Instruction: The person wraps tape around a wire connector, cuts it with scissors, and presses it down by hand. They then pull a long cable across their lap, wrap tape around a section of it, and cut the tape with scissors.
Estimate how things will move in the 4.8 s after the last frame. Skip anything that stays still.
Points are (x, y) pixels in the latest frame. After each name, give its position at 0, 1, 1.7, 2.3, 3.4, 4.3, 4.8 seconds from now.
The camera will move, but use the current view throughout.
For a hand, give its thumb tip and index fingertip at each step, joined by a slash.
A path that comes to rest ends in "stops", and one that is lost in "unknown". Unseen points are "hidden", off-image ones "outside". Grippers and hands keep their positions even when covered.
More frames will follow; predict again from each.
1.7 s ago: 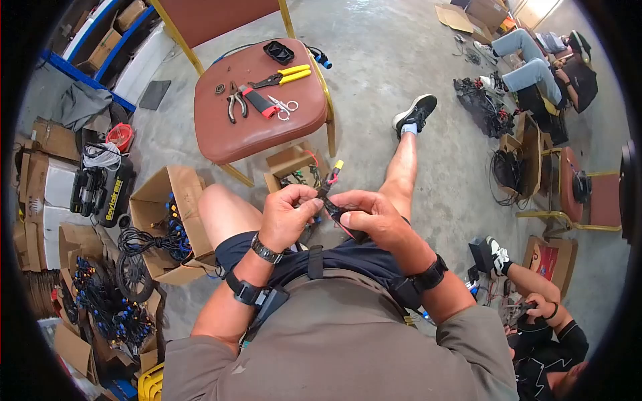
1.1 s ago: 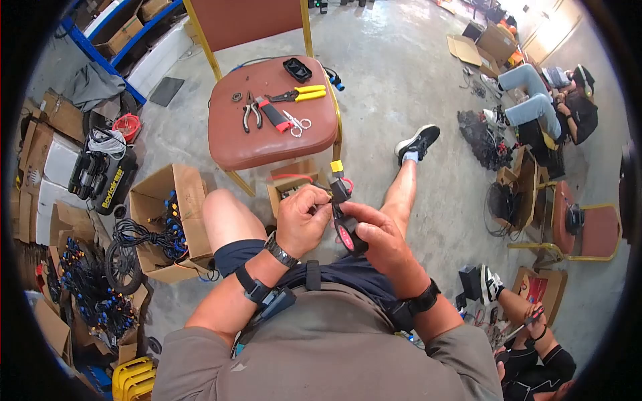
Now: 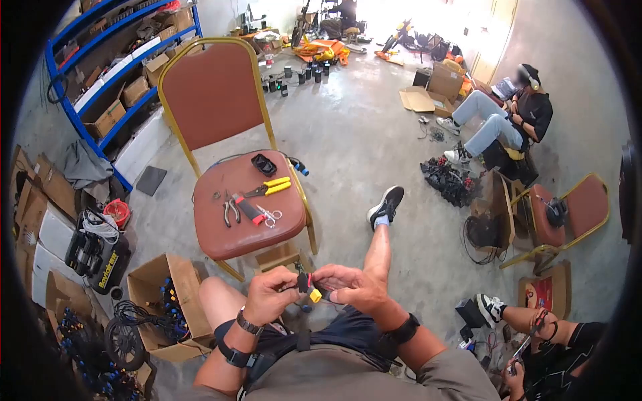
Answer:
wire harness with yellow connector: (305, 284) (288, 267) (294, 276) (292, 272) (301, 274) (306, 274) (309, 275)
black electrical tape roll: (329, 294) (310, 276) (317, 285) (314, 287) (319, 290) (324, 288) (323, 282)
left hand: (302, 294)/(302, 283) (290, 276)/(287, 271) (285, 283)/(291, 281) (285, 279)/(289, 278) (295, 285)/(296, 279) (302, 288)/(298, 289) (306, 289)/(300, 290)
right hand: (331, 297)/(312, 277) (321, 289)/(316, 269) (309, 294)/(302, 277) (304, 296)/(299, 278) (306, 299)/(307, 284) (317, 296)/(312, 283) (311, 288)/(314, 286)

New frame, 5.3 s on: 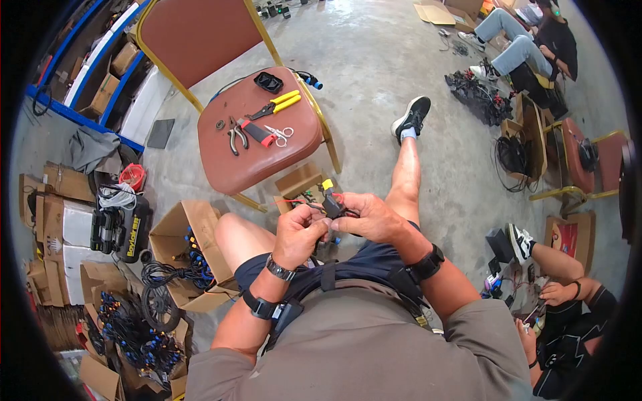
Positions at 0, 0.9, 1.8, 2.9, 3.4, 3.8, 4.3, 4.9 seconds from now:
wire harness with yellow connector: (330, 205) (326, 207) (326, 219) (328, 218) (315, 217) (309, 214) stops
black electrical tape roll: (348, 212) (340, 219) (346, 240) (347, 241) (336, 229) (326, 232) (320, 239) (316, 241)
left hand: (327, 220)/(326, 215) (319, 219)/(318, 204) (315, 225)/(320, 217) (318, 231)/(322, 224) (309, 224)/(311, 219) (302, 223)/(302, 219) (299, 221)/(296, 210) (298, 222)/(290, 220)
right hand: (333, 218)/(325, 214) (327, 229)/(321, 226) (334, 231)/(327, 225) (334, 225)/(323, 229) (324, 239)/(318, 232) (321, 240)/(317, 224) (318, 250)/(315, 229) (319, 250)/(314, 229)

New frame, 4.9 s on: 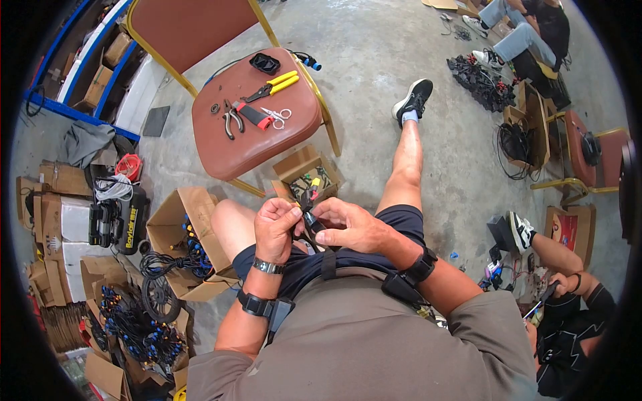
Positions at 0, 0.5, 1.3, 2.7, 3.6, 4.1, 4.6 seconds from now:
wire harness with yellow connector: (307, 200) (308, 200) (304, 205) (310, 208) (319, 215) (312, 207) (302, 207)
black electrical tape roll: (316, 229) (312, 233) (311, 233) (314, 225) (331, 235) (316, 228) (311, 226)
left hand: (297, 209)/(289, 206) (300, 208)/(290, 207) (295, 205)/(290, 201) (296, 217)/(295, 208) (314, 226)/(310, 220) (297, 207)/(298, 210) (285, 204)/(292, 205)
right hand: (319, 238)/(314, 216) (319, 244)/(315, 209) (320, 247)/(310, 204) (335, 216)/(321, 194) (333, 216)/(331, 214) (331, 204)/(327, 198) (316, 232)/(310, 211)

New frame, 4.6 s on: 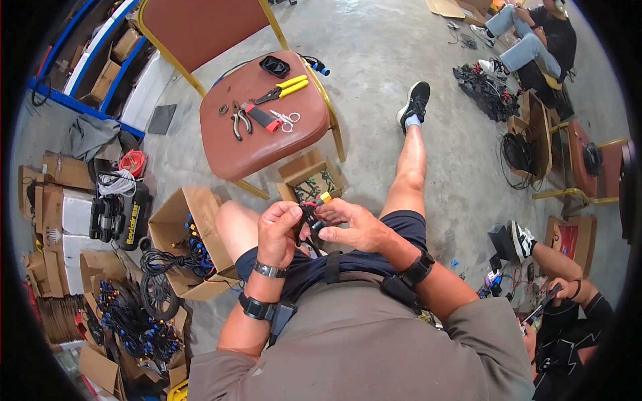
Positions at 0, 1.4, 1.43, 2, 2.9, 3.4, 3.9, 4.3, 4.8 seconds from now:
wire harness with yellow connector: (309, 210) (302, 204) (302, 204) (317, 205) (309, 200) (299, 189) (299, 175) (293, 175) (268, 179)
black electrical tape roll: (317, 229) (311, 234) (311, 234) (331, 240) (324, 237) (322, 219) (320, 211) (296, 214) (270, 222)
left hand: (293, 207)/(299, 207) (296, 209)/(293, 198) (297, 210)/(294, 198) (308, 216)/(309, 203) (298, 208)/(299, 193) (289, 195)/(297, 182) (296, 184)/(298, 170) (293, 180)/(293, 166) (266, 186)/(273, 175)
right hand: (322, 235)/(317, 215) (315, 236)/(307, 222) (316, 236)/(307, 222) (317, 225)/(317, 231) (312, 227)/(304, 221) (320, 213)/(305, 198) (318, 208)/(306, 184) (298, 231)/(295, 194) (302, 198)/(299, 189)

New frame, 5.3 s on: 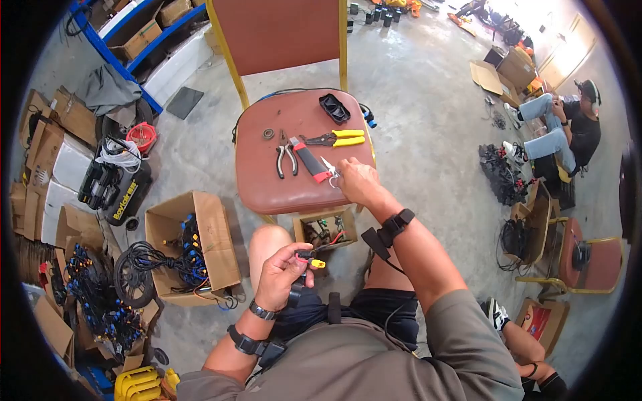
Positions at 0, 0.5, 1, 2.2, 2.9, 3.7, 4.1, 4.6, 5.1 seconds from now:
wire harness with yellow connector: (308, 259) (295, 243) (329, 266) (359, 285) (357, 286) (356, 279) (358, 278) (357, 279) (327, 263)
black electrical tape roll: (296, 292) (287, 280) (314, 304) (336, 318) (335, 319) (336, 311) (337, 311) (337, 311) (313, 301)
small silver scissors: (332, 171) (359, 192) (361, 288) (378, 296) (374, 295) (372, 290) (376, 291) (376, 292) (377, 268)
left hand: (303, 258)/(310, 246) (290, 245)/(300, 233) (323, 268)/(332, 256) (354, 287)/(360, 276) (354, 289)/(359, 275) (352, 280)/(359, 267) (354, 280)/(360, 266) (354, 280)/(359, 266) (320, 267)/(327, 255)
right hand: (342, 175)/(345, 170) (366, 201)/(365, 199) (372, 300)/(370, 292) (383, 301)/(383, 300) (379, 299)/(378, 299) (376, 296)/(376, 297) (379, 296)/(378, 297) (381, 294)/(377, 296) (390, 281)/(380, 274)

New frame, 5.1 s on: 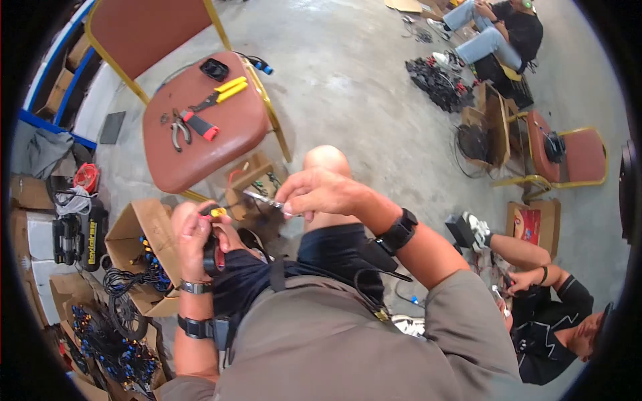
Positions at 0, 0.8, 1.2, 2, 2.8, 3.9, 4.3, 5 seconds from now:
wire harness with yellow connector: (213, 212) (203, 213) (198, 206) (238, 221) (248, 223) (247, 230) (256, 240) (250, 228)
black electrical tape roll: (213, 257) (195, 249) (198, 250) (232, 275) (244, 253) hidden hidden hidden
small silver scissors: (269, 202) (230, 122) stops
left hand: (203, 218)/(213, 204) (195, 217)/(206, 206) (188, 210)/(203, 200) (225, 224)/(241, 221) (248, 224)/(256, 224) (245, 232)/(250, 231) (246, 236)/(251, 234) (250, 232)/(257, 225)
right hand: (287, 212)/(279, 208) (238, 120)/(236, 118) (232, 165)/(230, 162) (253, 224)/(241, 196) (258, 232)/(253, 210) (252, 234)/(261, 234) (258, 230)/(261, 239) (262, 238)/(275, 238)

